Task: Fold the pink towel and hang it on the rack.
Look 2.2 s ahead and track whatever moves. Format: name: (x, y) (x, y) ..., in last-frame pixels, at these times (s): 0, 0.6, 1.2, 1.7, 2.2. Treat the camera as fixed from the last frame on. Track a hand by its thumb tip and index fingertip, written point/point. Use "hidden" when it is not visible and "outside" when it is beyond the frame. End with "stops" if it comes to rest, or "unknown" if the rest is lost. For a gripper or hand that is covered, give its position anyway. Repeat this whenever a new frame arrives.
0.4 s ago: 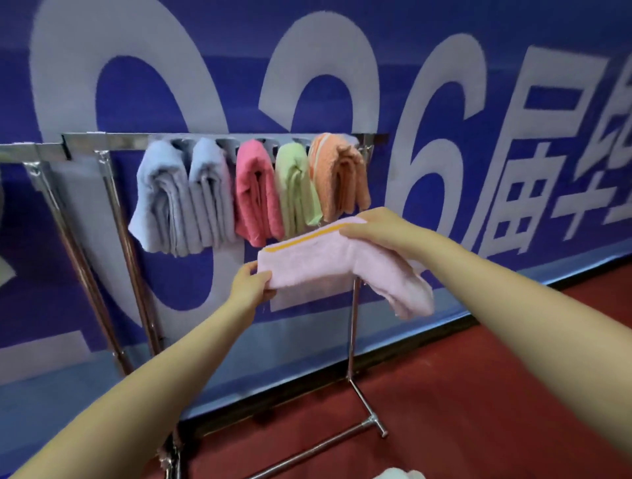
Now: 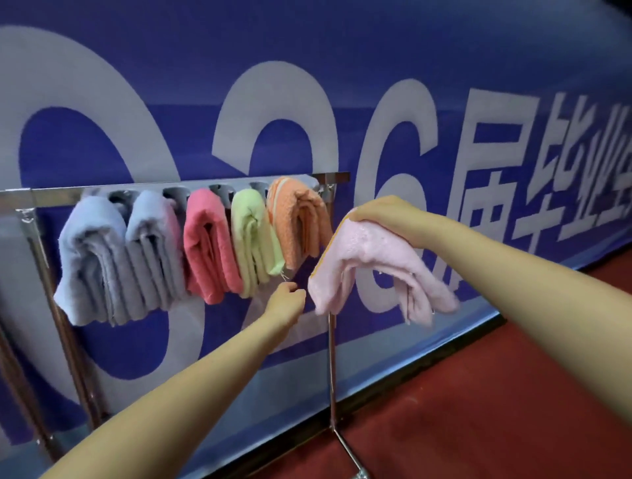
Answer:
pale pink towel with orange trim: (375, 257) (362, 221) (337, 208) (333, 221) (331, 223)
left hand: (301, 296)/(307, 293) (328, 212)/(327, 216) (313, 213)/(315, 214) (315, 205)/(324, 214) (315, 211)/(320, 215)
right hand: (351, 217)/(351, 231) (335, 194)/(339, 204) (310, 180)/(313, 185) (316, 185)/(311, 187) (327, 186)/(319, 183)

